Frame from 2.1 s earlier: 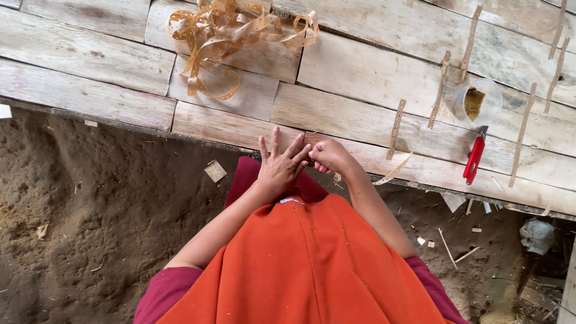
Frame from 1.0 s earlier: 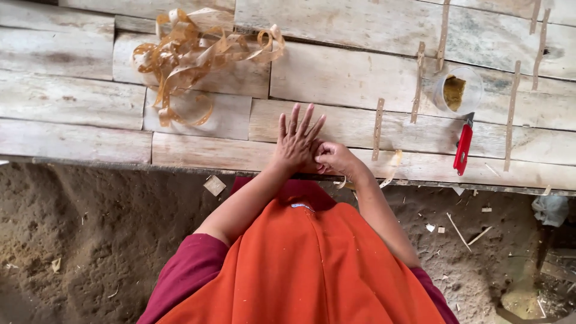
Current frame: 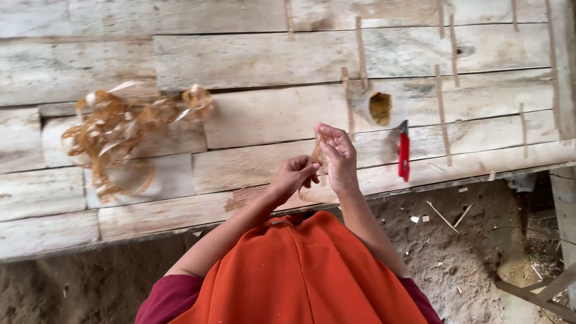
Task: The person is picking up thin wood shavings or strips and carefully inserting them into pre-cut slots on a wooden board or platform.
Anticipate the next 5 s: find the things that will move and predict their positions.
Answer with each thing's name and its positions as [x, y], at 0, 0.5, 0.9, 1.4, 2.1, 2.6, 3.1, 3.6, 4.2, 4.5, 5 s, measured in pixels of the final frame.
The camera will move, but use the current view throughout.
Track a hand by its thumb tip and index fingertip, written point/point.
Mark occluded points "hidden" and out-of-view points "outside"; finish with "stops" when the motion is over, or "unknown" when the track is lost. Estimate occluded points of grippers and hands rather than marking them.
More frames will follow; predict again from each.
perforated brown tape strip: [318, 151] [390, 140] [362, 157] [311, 144] [297, 170] [250, 187] [225, 213] [232, 212] [239, 213] [239, 214] [240, 219]
clear plastic cup with yellow sponge: [384, 107] [388, 104] [318, 146] [302, 157] stops
left hand: [319, 164]/[321, 165] [381, 150]/[384, 151] [383, 186]/[382, 197] [292, 178]/[300, 189] [295, 172]/[302, 186] [273, 206]/[285, 197] [209, 186]/[218, 181] [229, 177]/[231, 172] [232, 179]/[228, 177] [234, 178]/[228, 168] [238, 191]/[237, 177]
right hand: [320, 141]/[322, 129] [401, 122]/[414, 109] [342, 143]/[343, 131] [336, 109]/[335, 105] [298, 186]/[290, 159] [270, 176]/[259, 155] [230, 236]/[234, 220] [232, 239]/[233, 242] [235, 237]/[238, 239] [232, 238]/[236, 239] [238, 234]/[241, 236]

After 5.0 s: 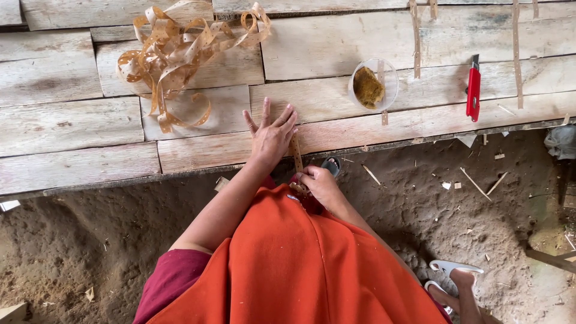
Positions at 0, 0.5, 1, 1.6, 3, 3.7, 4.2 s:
perforated brown tape strip: [298, 159] [299, 162] [300, 168] [313, 174] [334, 104] [384, 84] [379, 80]
left hand: [296, 129]/[295, 114] [300, 147]/[295, 116] [300, 157]/[295, 117] [297, 157]/[293, 116] [302, 156]/[291, 109] [360, 104]/[362, 115] [358, 101]/[359, 119]
right hand: [296, 174]/[298, 177] [295, 175]/[297, 180] [299, 169]/[297, 177] [326, 160]/[324, 166] [301, 150]/[313, 128] [408, 68]/[405, 72] [406, 51]/[417, 49]

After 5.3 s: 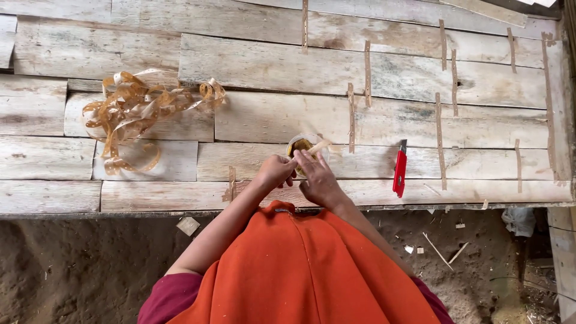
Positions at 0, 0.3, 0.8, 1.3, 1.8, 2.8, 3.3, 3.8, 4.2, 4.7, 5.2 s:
perforated brown tape strip: [315, 149] [315, 139] [287, 131] [283, 116] [228, 135] [223, 120] [211, 93] [218, 99] [224, 111] [221, 105] [215, 112]
tangled bunch of brown tape: [133, 112] [133, 112] [133, 112] [133, 112] [116, 109] [94, 91] stops
left hand: [297, 160]/[296, 175] [294, 168]/[294, 177] [289, 131]/[300, 134] [267, 173]/[275, 143] [154, 127]/[156, 117] [192, 111]/[193, 91] [192, 93]/[189, 75] [193, 97]/[193, 76] [205, 112]/[208, 90] [201, 130]/[207, 103] [195, 171]/[208, 122]
right hand: [302, 181]/[294, 152] [305, 180]/[292, 157] [306, 171]/[300, 153] [280, 116]/[281, 94] [225, 123]/[229, 105] [220, 117]/[227, 113] [209, 100]/[215, 96] [212, 103]/[223, 95] [217, 124]/[224, 106] [211, 112]/[224, 101] [208, 113]/[220, 105]

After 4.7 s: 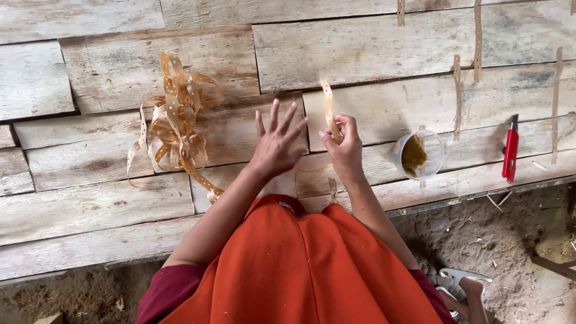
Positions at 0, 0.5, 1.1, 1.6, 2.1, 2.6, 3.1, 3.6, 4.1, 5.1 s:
perforated brown tape strip: [332, 124] [338, 140] [311, 130] [305, 119] [303, 118] [303, 116] [305, 122] [307, 132] [307, 136] [311, 148]
left hand: [306, 151]/[308, 119] [306, 196]/[314, 142] [306, 100]/[303, 98] [298, 82]/[294, 81] [299, 81]/[291, 80] [302, 78]/[291, 70] [305, 102]/[302, 83] [307, 105]/[302, 82] [310, 123]/[302, 82] [313, 138]/[310, 107]
right hand: [321, 133]/[335, 119] [331, 143]/[341, 130] [315, 149]/[316, 140] [310, 129]/[308, 133] [307, 127]/[306, 131] [304, 124]/[304, 129] [305, 125]/[305, 131] [306, 142]/[306, 147] [308, 145]/[308, 154] [311, 159]/[312, 169]

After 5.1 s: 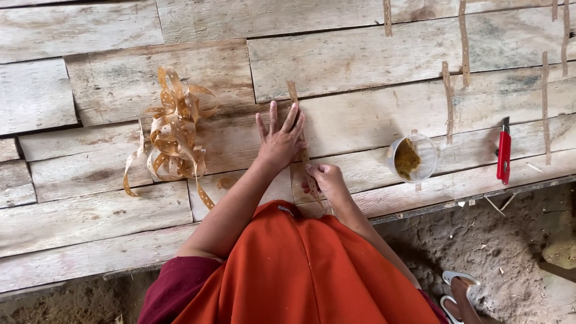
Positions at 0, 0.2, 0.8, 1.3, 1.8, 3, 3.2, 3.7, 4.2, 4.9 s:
perforated brown tape strip: [304, 155] [305, 161] [306, 167] [304, 165] [315, 94] [317, 98] [318, 117] [320, 152] [330, 158] [411, 164]
left hand: [306, 145]/[302, 116] [309, 151]/[302, 116] [311, 166]/[307, 128] [304, 166]/[306, 127] [310, 172]/[298, 124] [312, 172]/[297, 121] [311, 176]/[298, 121] [315, 163]/[303, 127] [311, 152]/[303, 122] [400, 177]/[396, 174]
right hand: [304, 166]/[305, 176] [304, 166]/[305, 177] [311, 171]/[313, 183] [302, 164]/[302, 170] [288, 103]/[314, 96] [291, 120]/[317, 98] [299, 138]/[317, 119] [301, 167]/[319, 154] [308, 173]/[327, 158] [434, 156]/[425, 155]

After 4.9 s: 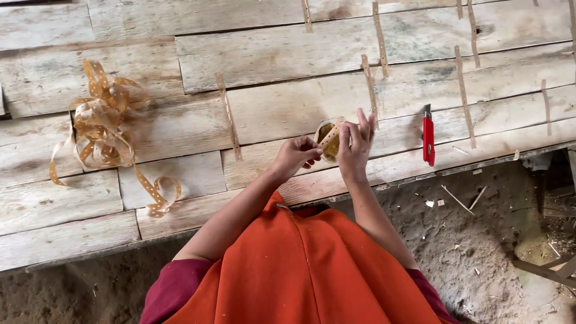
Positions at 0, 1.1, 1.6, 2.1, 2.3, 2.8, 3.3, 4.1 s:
perforated brown tape strip: [328, 138] [213, 131] [224, 133] [228, 129] [229, 129] [223, 126] [238, 119] [237, 119]
left hand: [322, 152]/[319, 150] [215, 142]/[214, 137] [224, 150]/[219, 141] [226, 151]/[221, 139] [225, 153]/[220, 140] [221, 149]/[217, 140] [222, 142]/[227, 129] [221, 145]/[225, 128]
right hand: [343, 126]/[339, 128] [246, 165]/[239, 162] [226, 160]/[233, 150] [242, 146]/[239, 144] [235, 156]/[236, 150] [225, 147]/[229, 141] [237, 151]/[234, 146] [240, 155]/[238, 149]

